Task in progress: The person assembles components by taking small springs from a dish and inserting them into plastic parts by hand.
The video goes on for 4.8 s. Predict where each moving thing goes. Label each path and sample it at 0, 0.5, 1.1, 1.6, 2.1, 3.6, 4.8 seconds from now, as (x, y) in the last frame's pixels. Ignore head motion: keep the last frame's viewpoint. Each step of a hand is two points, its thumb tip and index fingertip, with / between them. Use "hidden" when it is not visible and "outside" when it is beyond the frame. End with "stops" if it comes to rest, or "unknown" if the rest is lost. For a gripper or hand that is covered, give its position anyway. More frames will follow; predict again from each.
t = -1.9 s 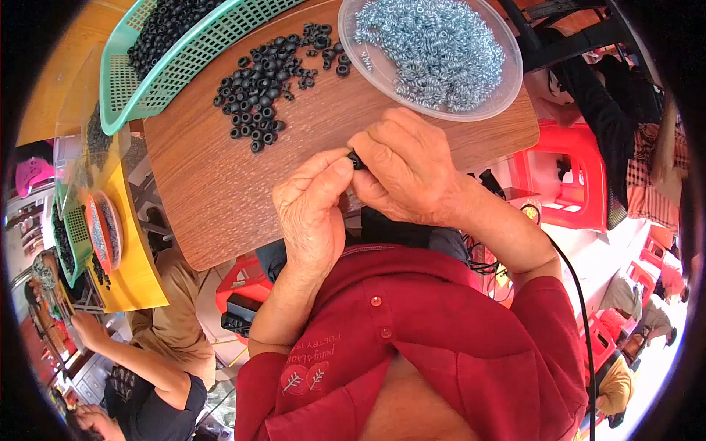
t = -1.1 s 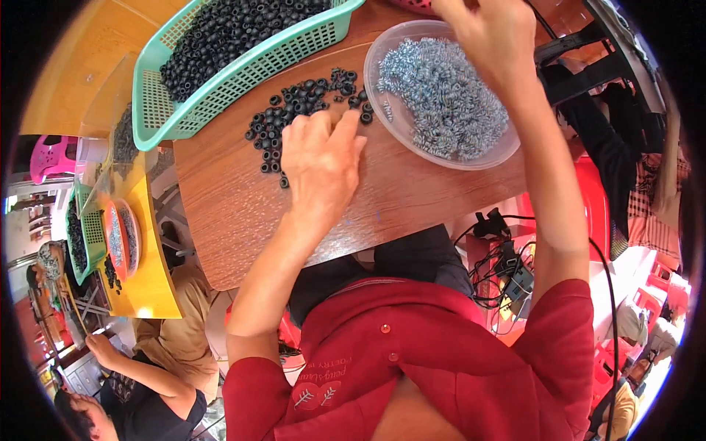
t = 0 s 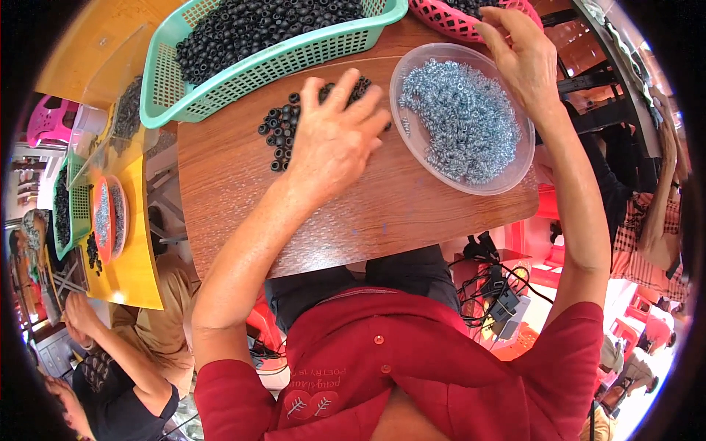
left hand: (375, 141)/(383, 117) (364, 171)/(377, 154) (370, 164)/(381, 150) (335, 169)/(345, 152) (349, 158)/(354, 142) (361, 173)/(360, 163) (344, 176)/(356, 174)
right hand: (478, 24)/(483, 12) (461, 75)/(462, 62) (434, 133)/(428, 129) (429, 127)/(424, 122) (421, 124)/(421, 121) (370, 118)/(375, 110) (378, 151)/(381, 144)

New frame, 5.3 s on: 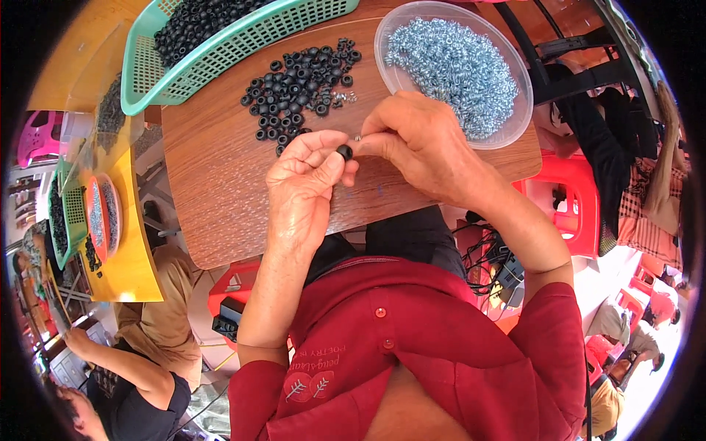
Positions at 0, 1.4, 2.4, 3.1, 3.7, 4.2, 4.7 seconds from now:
round black plastic shell: (344, 152) (352, 165) (350, 169) (353, 164) (328, 162) stops
small metal spring: (357, 139) hidden hidden hidden (328, 162) stops
left hand: (337, 153)/(340, 139) (348, 173)/(345, 150) (351, 176)/(350, 157) (356, 176)/(358, 158) (323, 170)/(330, 155) (314, 168)/(325, 156) (315, 169)/(325, 156)
right hand: (365, 149)/(380, 144) (365, 164)/(372, 177) (366, 172)/(371, 178) (359, 166)/(377, 178) (349, 122)/(343, 110) (353, 127)/(348, 116) (349, 131)/(348, 118)

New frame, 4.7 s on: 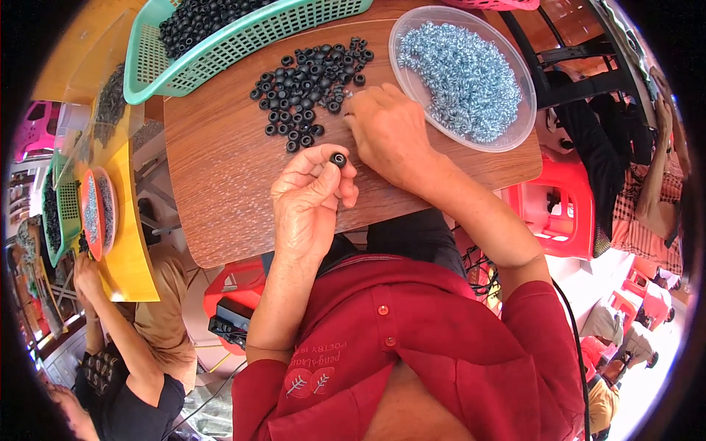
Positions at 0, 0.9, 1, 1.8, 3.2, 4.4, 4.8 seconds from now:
round black plastic shell: (338, 159) (376, 165) (377, 165) (395, 170) (407, 165) (492, 17) hidden
left hand: (330, 165)/(339, 153) (371, 171)/(372, 155) (372, 171)/(373, 155) (386, 175)/(388, 160) (385, 157)/(397, 161) (343, 129)/(336, 107) (343, 123)/(336, 107)
right hand: (360, 129)/(360, 116) (398, 165)/(391, 160) (398, 165)/(391, 161) (409, 172)/(404, 165) (406, 179)/(416, 156) (477, 30)/(490, 13) outside

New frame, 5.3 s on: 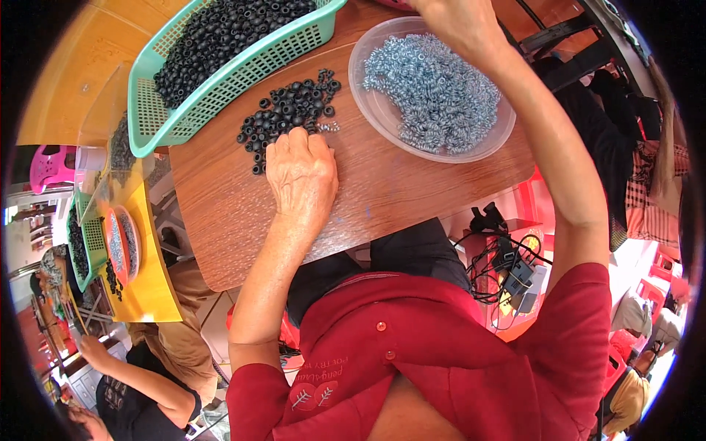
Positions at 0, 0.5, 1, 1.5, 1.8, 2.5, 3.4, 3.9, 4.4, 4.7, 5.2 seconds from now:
round black plastic shell: hidden (345, 156) (349, 174) (339, 183) (332, 188) (325, 189) (322, 168) (321, 178) (306, 201) (308, 211) (309, 207)
small metal spring: hidden hidden hidden hidden hidden hidden (324, 166) (315, 183) (307, 201) (310, 211) (311, 207)
left hand: (326, 157)/(320, 148) (342, 166)/(336, 159) (334, 173)/(345, 165) (331, 185)/(340, 176) (326, 192)/(333, 184) (317, 192)/(326, 185) (318, 172)/(323, 162) (321, 183)/(321, 171) (300, 207)/(308, 194) (303, 215)/(309, 205) unknown
right hand: outside (410, 90)/(410, 80) (367, 182)/(358, 166) (359, 190)/(344, 176) (335, 151)/(329, 135) (332, 142)/(332, 132) (333, 165)/(331, 157) (326, 170)/(334, 171) (333, 150)/(331, 139) (331, 144)/(319, 137) (319, 142)/(316, 136)

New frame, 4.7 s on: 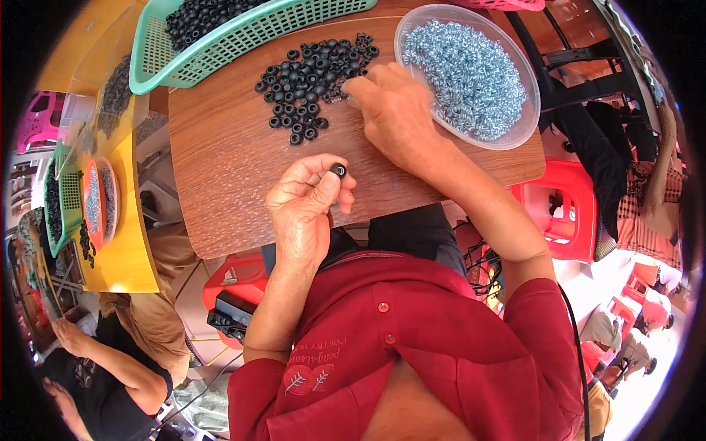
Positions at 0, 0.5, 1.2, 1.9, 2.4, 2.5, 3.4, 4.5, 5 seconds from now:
round black plastic shell: (338, 170) (338, 166) (340, 160) (336, 146) (345, 149) (347, 148) (375, 152) (384, 155) (390, 159)
small metal spring: (340, 170) (341, 166) (342, 160) (340, 145) (348, 148) (351, 147) hidden hidden hidden
small black plastic plunger: hidden hidden hidden (350, 142) (366, 148) (371, 148) (390, 149) hidden hidden
right hand: (365, 106)/(355, 95) (351, 102)/(348, 95) (356, 106)/(350, 102) (360, 152)/(360, 143) (375, 156)/(370, 143) (379, 156)/(372, 143) (398, 153)/(395, 148) (401, 164)/(405, 154) (405, 170)/(398, 157)

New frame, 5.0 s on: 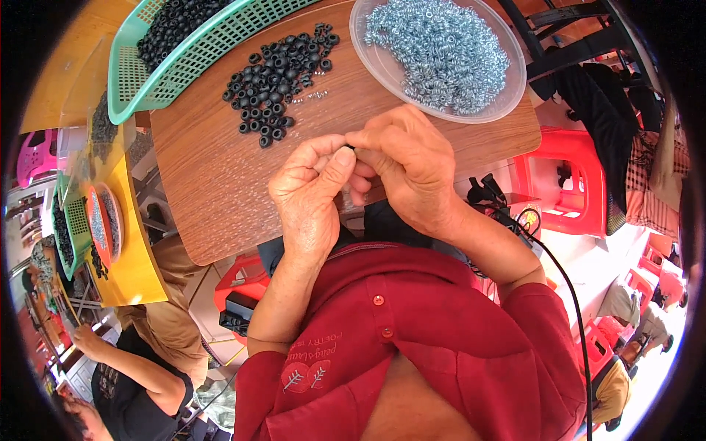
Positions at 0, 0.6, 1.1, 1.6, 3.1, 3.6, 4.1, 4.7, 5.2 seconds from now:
round black plastic shell: hidden hidden hidden hidden hidden (315, 118) (325, 135) (314, 143) (306, 152)
left hand: (343, 152)/(349, 143) (335, 148)/(340, 144) (347, 148)/(361, 146) (345, 147)/(356, 149) (323, 71)/(322, 78) (301, 123)/(306, 105) (321, 144)/(321, 122) (305, 150)/(314, 134) (300, 155)/(307, 146)
right hand: (367, 156)/(354, 144) (351, 172)/(349, 137) (361, 166)/(368, 145) (362, 173)/(367, 159) (423, 10)/outside (339, 130)/(324, 108) (343, 136)/(336, 124) (334, 144)/(327, 133) (339, 105)/(320, 91)

